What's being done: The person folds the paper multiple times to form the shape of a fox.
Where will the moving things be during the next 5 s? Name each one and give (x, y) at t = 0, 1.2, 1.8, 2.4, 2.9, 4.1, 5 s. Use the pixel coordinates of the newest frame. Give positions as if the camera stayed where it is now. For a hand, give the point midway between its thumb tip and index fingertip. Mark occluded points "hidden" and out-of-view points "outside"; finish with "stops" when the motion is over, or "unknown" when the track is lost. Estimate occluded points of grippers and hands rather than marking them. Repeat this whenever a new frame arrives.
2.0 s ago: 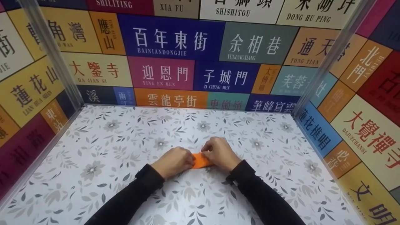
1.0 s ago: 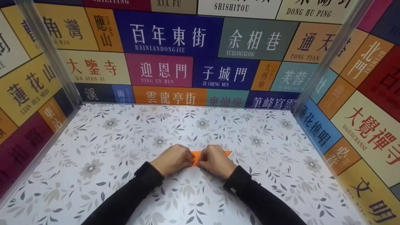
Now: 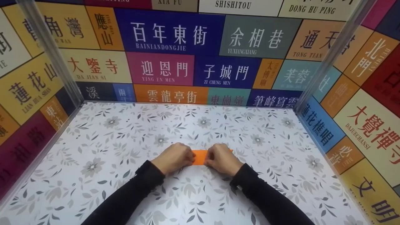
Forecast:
right hand: (208, 160) (225, 159) (225, 159) (226, 156) (232, 148) (234, 146) (220, 163)

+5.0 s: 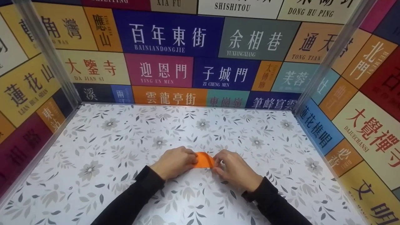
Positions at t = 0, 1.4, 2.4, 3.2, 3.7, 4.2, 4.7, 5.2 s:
right hand: (219, 166) (210, 174) (211, 174) (208, 175) (214, 163) (213, 151) stops

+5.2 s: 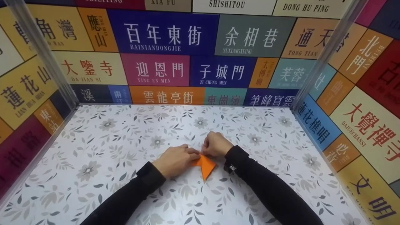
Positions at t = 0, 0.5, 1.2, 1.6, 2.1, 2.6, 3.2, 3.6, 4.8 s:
right hand: (209, 149) (209, 150) (209, 149) (210, 151) (213, 153) (215, 156) (221, 160) (222, 160) (208, 155)

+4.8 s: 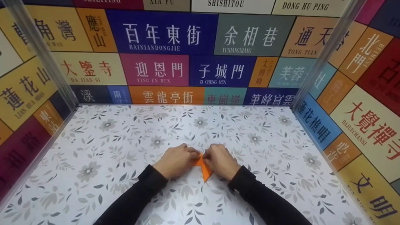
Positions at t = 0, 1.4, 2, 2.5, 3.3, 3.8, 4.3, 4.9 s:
orange origami paper: (202, 165) (196, 160) (196, 160) (196, 160) (201, 163) (201, 164) stops
left hand: (202, 155) (177, 149) (179, 148) (183, 152) (198, 165) (201, 168) (201, 169) (201, 165)

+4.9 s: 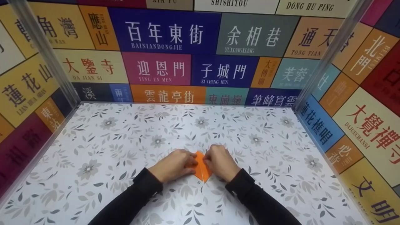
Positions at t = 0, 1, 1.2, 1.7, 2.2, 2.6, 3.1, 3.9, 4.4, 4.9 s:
left hand: (202, 165) (202, 166) (202, 166) (200, 164) (197, 151) (199, 148) (200, 148) (196, 151) (194, 155) (191, 158)

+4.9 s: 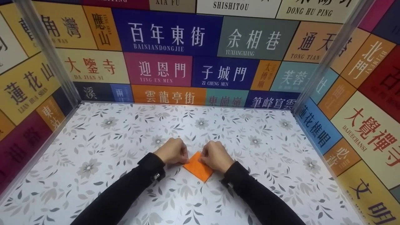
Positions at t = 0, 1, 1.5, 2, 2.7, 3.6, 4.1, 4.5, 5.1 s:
left hand: (191, 158) (187, 162) (187, 162) (187, 162) (189, 161) (194, 158) (194, 157) (204, 170) (205, 176)

